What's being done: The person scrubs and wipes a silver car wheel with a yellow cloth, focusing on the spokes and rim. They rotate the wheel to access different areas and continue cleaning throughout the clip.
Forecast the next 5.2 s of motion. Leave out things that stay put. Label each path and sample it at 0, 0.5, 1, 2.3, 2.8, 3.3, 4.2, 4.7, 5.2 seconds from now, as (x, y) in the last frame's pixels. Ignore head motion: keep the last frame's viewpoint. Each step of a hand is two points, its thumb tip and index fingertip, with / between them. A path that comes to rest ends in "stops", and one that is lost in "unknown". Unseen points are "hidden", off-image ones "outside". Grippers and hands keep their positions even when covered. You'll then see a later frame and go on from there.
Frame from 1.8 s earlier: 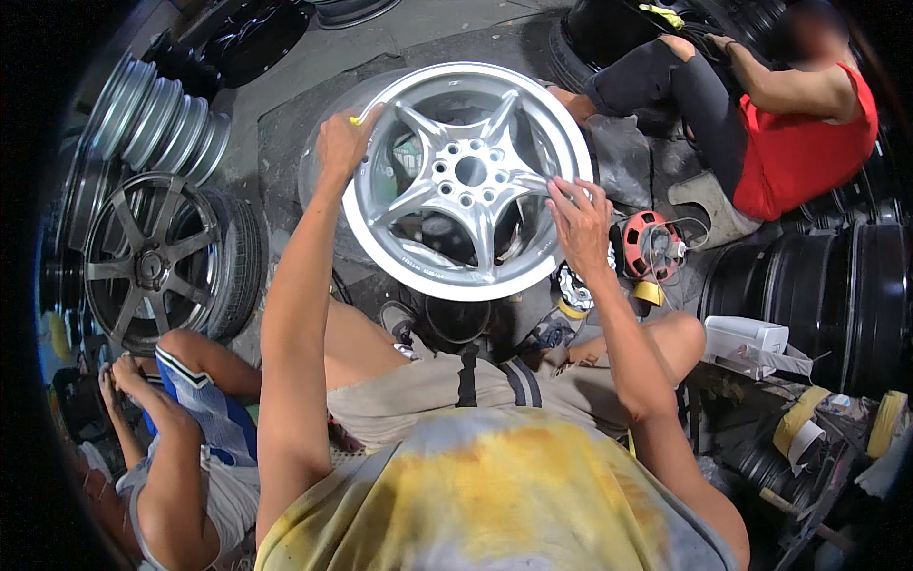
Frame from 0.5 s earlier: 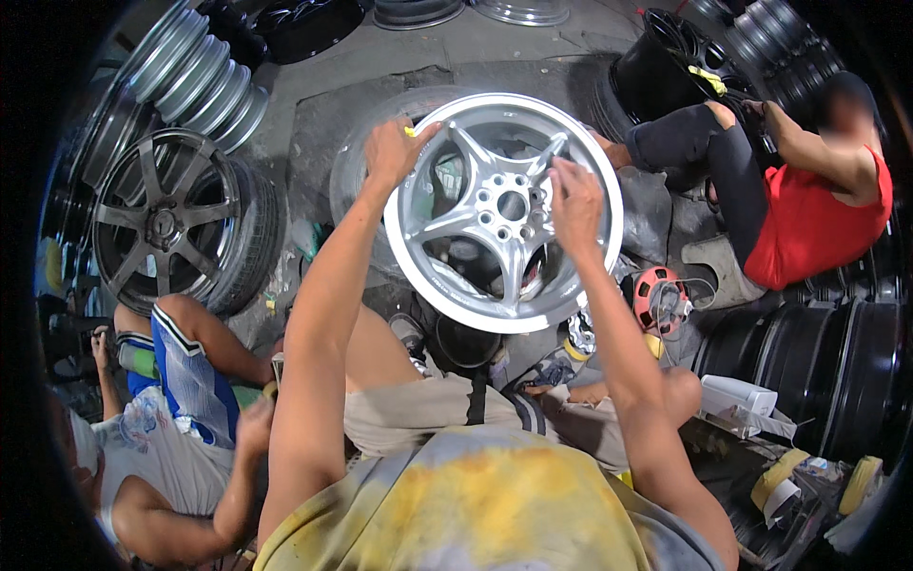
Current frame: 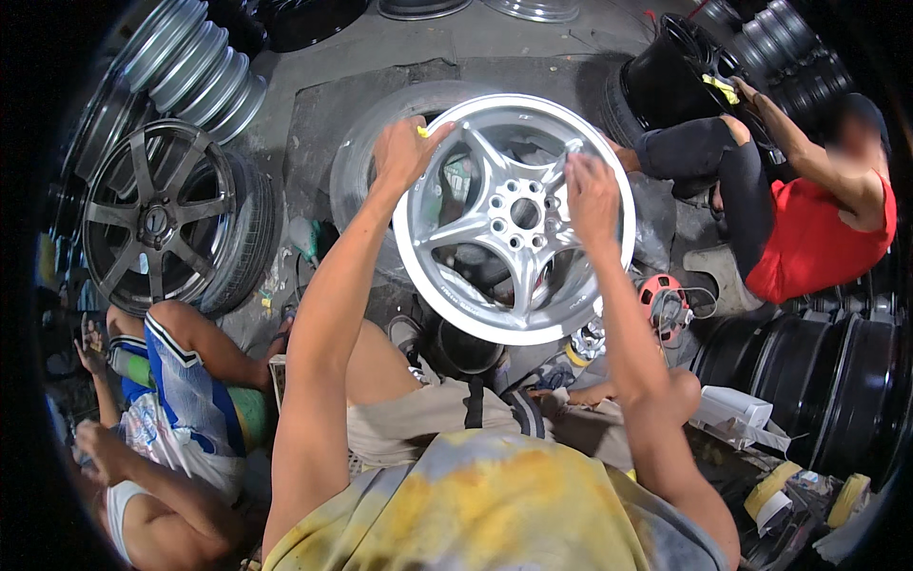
right hand: (569, 168)/(572, 158) (566, 181)/(563, 171) (579, 187)/(570, 172) (507, 179)/(494, 160) (490, 221)/(481, 203) (495, 250)/(471, 235) (545, 311)/(524, 299) (532, 281)/(525, 262) (493, 176)/(490, 157)

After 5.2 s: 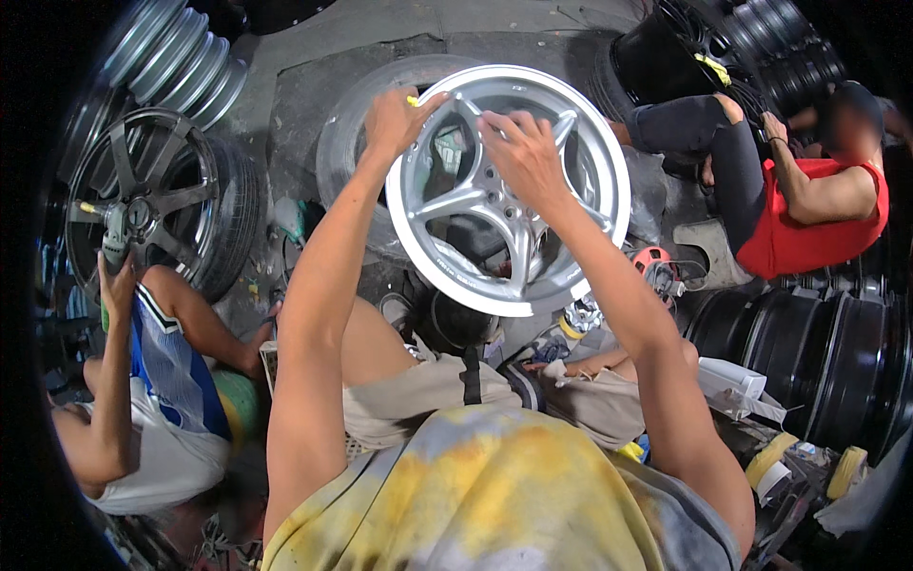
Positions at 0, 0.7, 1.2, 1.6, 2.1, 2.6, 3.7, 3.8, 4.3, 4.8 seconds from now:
yellow cloth: (412, 100) (415, 99) (479, 101) (516, 179) (509, 194) (452, 169) (312, 160) (316, 164) (330, 183) (337, 200)
small gray sandpaper piece: (482, 120) (494, 135) (543, 321) (528, 343) (517, 348) (504, 347) hidden hidden hidden hidden
left hand: (451, 98)/(415, 115) (445, 93)/(416, 114) (485, 105)/(469, 77) (504, 211)/(521, 197) (485, 223)/(495, 216) (445, 128)/(459, 140) (325, 117)/(309, 140) (334, 120)/(315, 139) (350, 146)/(349, 137) (363, 168)/(363, 162)
right hand: (487, 147)/(484, 128) (511, 167)/(502, 146) (555, 310)/(545, 310) (529, 342)/(531, 338) (526, 344)/(537, 339) (512, 343)/(515, 336) (471, 332)/(477, 323) (465, 329)/(471, 320) (469, 325)/(474, 315) (468, 302)/(465, 281)

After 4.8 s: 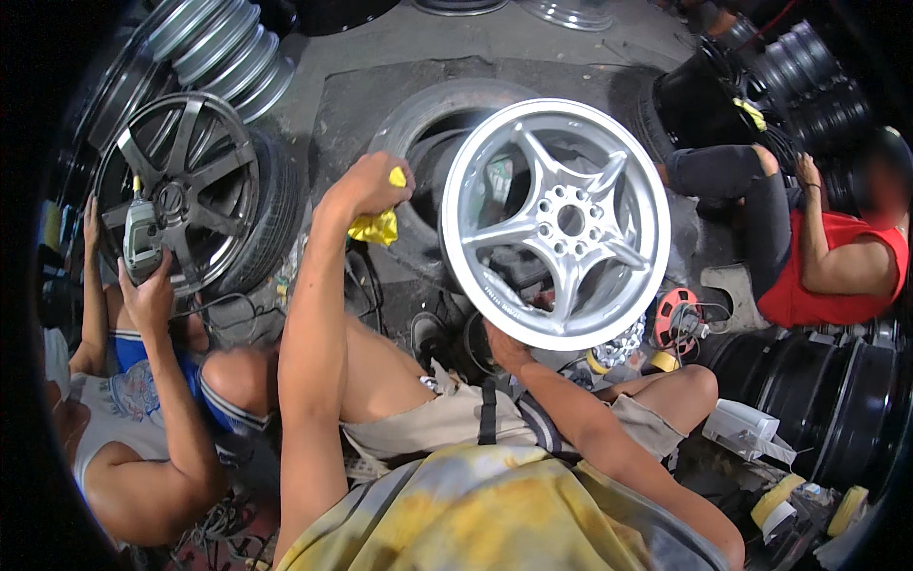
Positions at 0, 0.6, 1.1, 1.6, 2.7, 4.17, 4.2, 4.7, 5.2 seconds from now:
yellow cloth: (375, 220) (371, 218) (372, 218) (346, 227) (387, 227) (374, 231) (374, 229) stops
left hand: (404, 190)/(404, 183) (403, 192)/(403, 182) (403, 191)/(401, 182) (382, 200)/(375, 187) (449, 203)/(437, 184) (418, 206)/(406, 188) (419, 206)/(407, 189) (407, 201)/(396, 187) (402, 198)/(387, 190)
right hand: (493, 329)/(491, 308) (497, 331)/(499, 314) (516, 334)/(519, 331) (507, 354)/(503, 342) (484, 332)/(483, 328) (489, 336)/(488, 324) (490, 338)/(489, 326) (512, 340)/(511, 335) (511, 341)/(513, 341)

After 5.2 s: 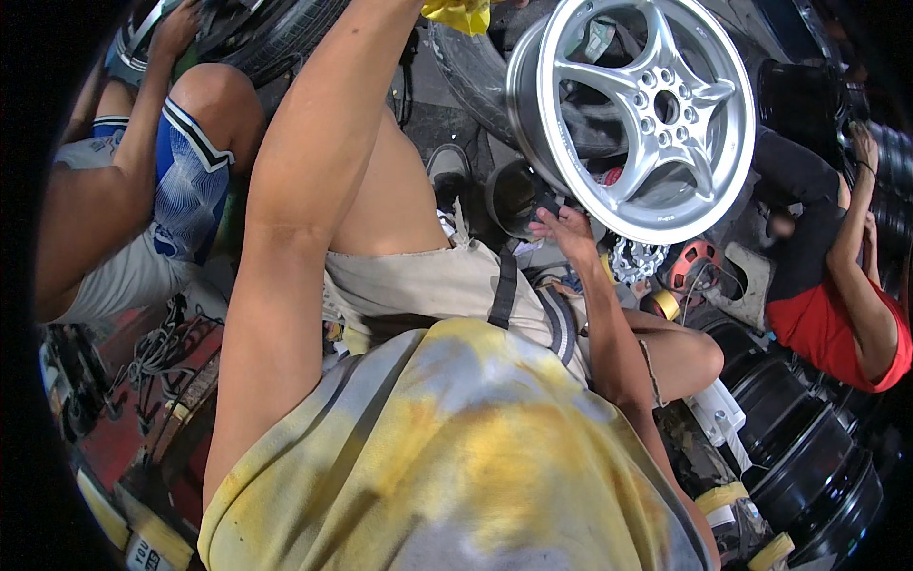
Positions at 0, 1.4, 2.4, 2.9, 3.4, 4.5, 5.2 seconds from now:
yellow cloth: (458, 13) (663, 144) (627, 172) (593, 173) (594, 181) (500, 235) (556, 186)
left hand: outside (641, 158)/(667, 135) (589, 198)/(625, 187) (577, 210)/(582, 191) (579, 191)/(589, 176) (545, 213)/(568, 162) (590, 153)/(570, 155)
right hand: (537, 209)/(537, 212) (519, 209)/(526, 200) (507, 193)/(514, 196) (506, 202)/(515, 194) (521, 201)/(524, 195) (519, 215)/(523, 206) (526, 219)/(527, 206)

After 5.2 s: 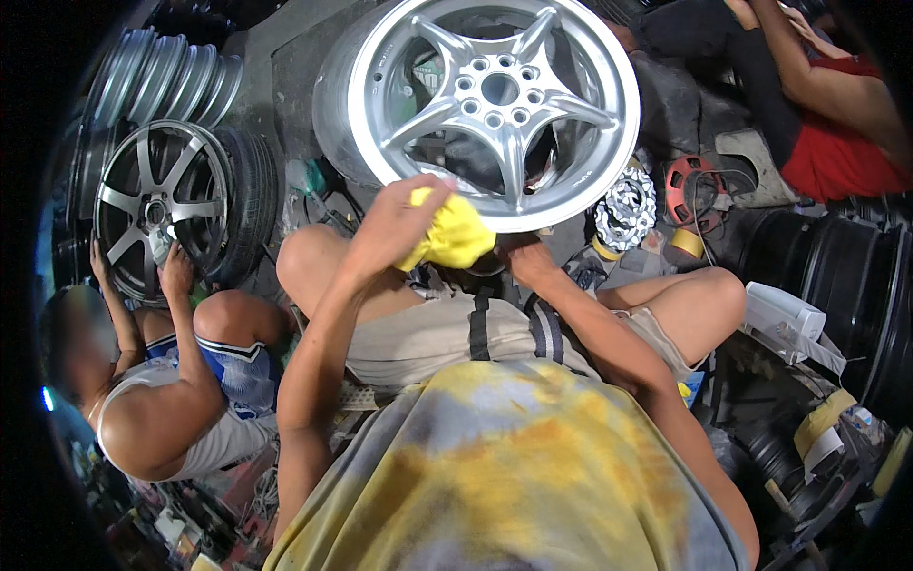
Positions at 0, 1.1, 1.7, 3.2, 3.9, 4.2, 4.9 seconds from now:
yellow cloth: (451, 233) (407, 180) (376, 39) (487, 209) (368, 48) (379, 54) hidden
small gray sandpaper piece: hidden (502, 255) (496, 214) (538, 221) (512, 219) stops
left hand: (452, 190)/(452, 199) (403, 135)/(411, 163) (394, 41)/(363, 34) (516, 238)/(504, 216) (377, 44)/(349, 27) (400, 50)/(371, 35) (400, 51)/(374, 39)
right hand: (506, 252)/(503, 240) (521, 265)/(512, 251) (528, 226)/(506, 206) (550, 233)/(547, 213) (535, 228)/(523, 213) (546, 233)/(531, 212) (532, 221)/(528, 209)

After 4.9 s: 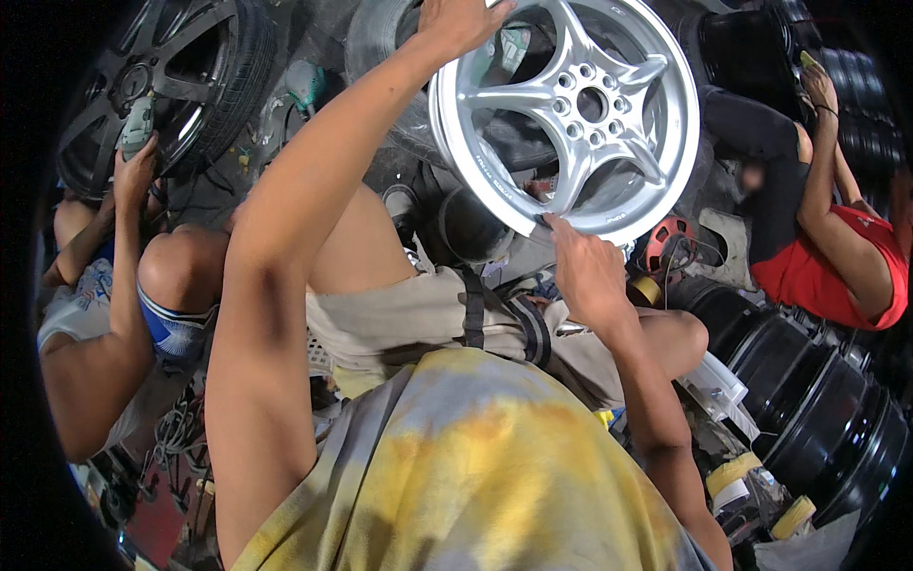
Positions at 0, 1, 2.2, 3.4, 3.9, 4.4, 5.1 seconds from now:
small gray sandpaper piece: (542, 223) (541, 220) (518, 208) hidden hidden hidden (557, 200)
right hand: (558, 236)/(555, 221) (556, 235)/(553, 225) (533, 223)/(519, 205) (573, 191)/(582, 171) (581, 166)/(586, 149) (566, 202)/(573, 181) (574, 210)/(567, 204)

